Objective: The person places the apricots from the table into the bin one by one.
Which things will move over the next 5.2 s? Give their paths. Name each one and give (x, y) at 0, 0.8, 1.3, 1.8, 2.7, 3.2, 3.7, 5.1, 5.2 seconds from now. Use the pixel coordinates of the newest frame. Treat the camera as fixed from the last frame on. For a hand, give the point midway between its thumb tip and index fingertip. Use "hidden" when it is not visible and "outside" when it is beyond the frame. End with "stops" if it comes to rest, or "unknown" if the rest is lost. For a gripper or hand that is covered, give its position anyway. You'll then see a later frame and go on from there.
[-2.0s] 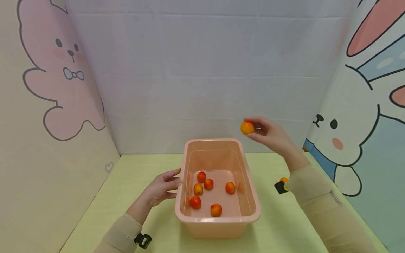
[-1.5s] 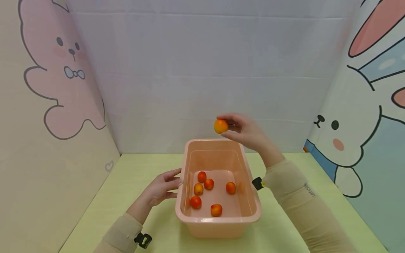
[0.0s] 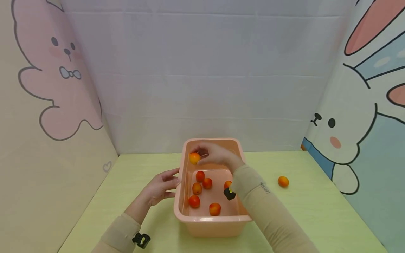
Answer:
orange-red apricot: (194, 158) (203, 178) (208, 197) stops
right hand: (192, 159) (201, 179) (201, 178) (208, 164) (256, 163) (269, 169) (279, 173) stops

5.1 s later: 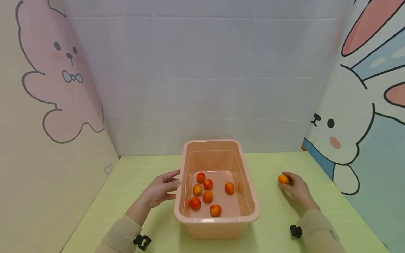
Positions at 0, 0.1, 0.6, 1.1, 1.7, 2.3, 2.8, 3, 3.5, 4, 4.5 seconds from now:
yellow-orange apricot: (283, 179) (284, 177) (275, 159) (264, 134) (237, 117) (214, 130) (208, 144) (208, 147) (211, 151) (211, 153) (216, 175)
right hand: (281, 179) (281, 176) (274, 158) (263, 135) (235, 118) (212, 131) (206, 144) (206, 148) (209, 152) (209, 155) (208, 150)

